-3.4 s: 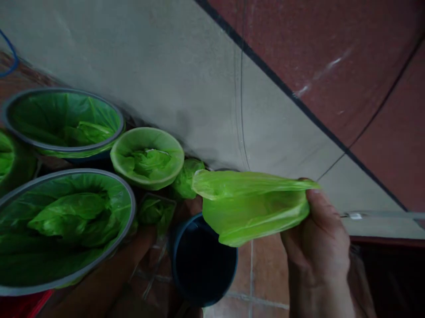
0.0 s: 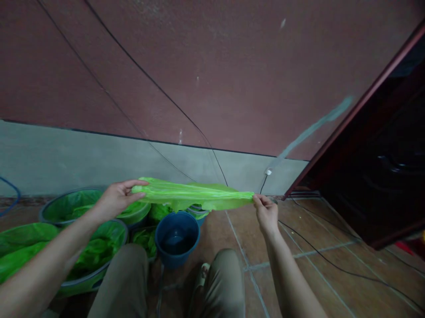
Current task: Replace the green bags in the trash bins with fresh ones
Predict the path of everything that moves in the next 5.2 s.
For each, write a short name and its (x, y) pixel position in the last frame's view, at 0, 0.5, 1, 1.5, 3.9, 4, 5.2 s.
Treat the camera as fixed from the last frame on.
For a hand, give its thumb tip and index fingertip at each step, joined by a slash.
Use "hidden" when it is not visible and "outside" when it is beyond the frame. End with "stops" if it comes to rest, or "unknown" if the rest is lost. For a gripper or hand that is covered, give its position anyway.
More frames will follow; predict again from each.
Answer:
green plastic trash bag: (194, 195) (190, 237) (241, 199) (287, 213) (227, 277) (225, 276) (203, 263)
left hand: (152, 195)/(151, 186) (197, 209)/(199, 190) (202, 212)/(204, 195) (210, 218)/(215, 198) (188, 263)/(195, 279) (189, 265)/(196, 278) (169, 251)/(167, 242)
right hand: (254, 196)/(252, 197) (196, 207)/(191, 203) (203, 209)/(198, 207) (209, 211)/(201, 211) outside outside (247, 222)/(246, 216)

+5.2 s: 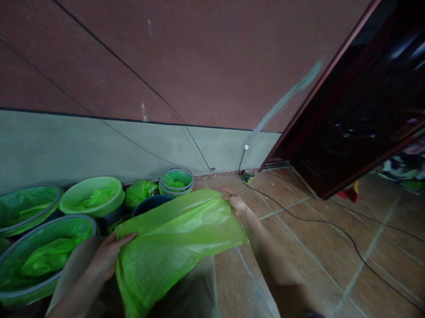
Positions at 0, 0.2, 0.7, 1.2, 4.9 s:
green plastic trash bag: (178, 240) (169, 232) (152, 189) (160, 209) (154, 212)
left hand: (139, 237)/(136, 229) (124, 228)/(121, 216) (93, 223)/(97, 200) (87, 230)/(98, 222) (146, 210)/(150, 204)
right hand: (221, 196)/(220, 190) (222, 192)/(219, 186) (211, 200)/(208, 186) (218, 213)/(212, 214) (163, 211)/(162, 205)

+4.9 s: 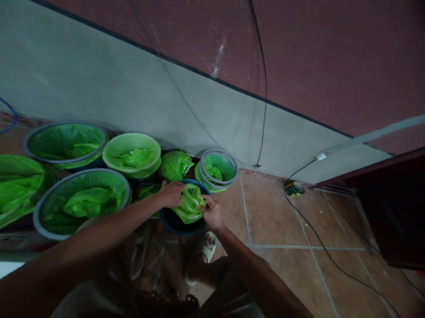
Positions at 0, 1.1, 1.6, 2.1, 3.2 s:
green plastic trash bag: (189, 203) (195, 206) (196, 213) (194, 215) (190, 216)
left hand: (181, 198)/(186, 189) (198, 207)/(196, 191) (184, 197)/(184, 190) (187, 199)/(194, 203) (185, 189)/(185, 190)
right hand: (199, 206)/(199, 197) (199, 204)/(200, 199) (212, 221)/(211, 219) (205, 207)/(203, 186) unknown

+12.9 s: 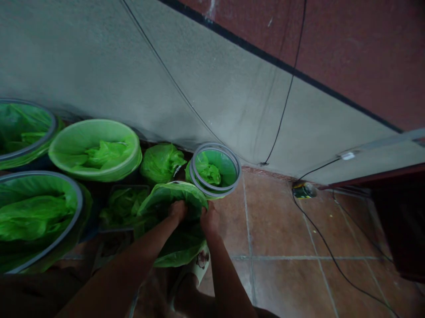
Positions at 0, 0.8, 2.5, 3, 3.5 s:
green plastic trash bag: (173, 223) (179, 229) (177, 233) (178, 231) (177, 237)
dark blue plastic bin: (173, 228) (179, 234) (177, 237) (178, 236) (176, 243)
left hand: (185, 207)/(184, 211) (186, 220)/(185, 219) (176, 199)/(181, 186) (161, 199)/(160, 200) (155, 192)/(157, 196)
right hand: (205, 208)/(207, 200) (214, 227)/(218, 222) (202, 212)/(209, 202) unknown

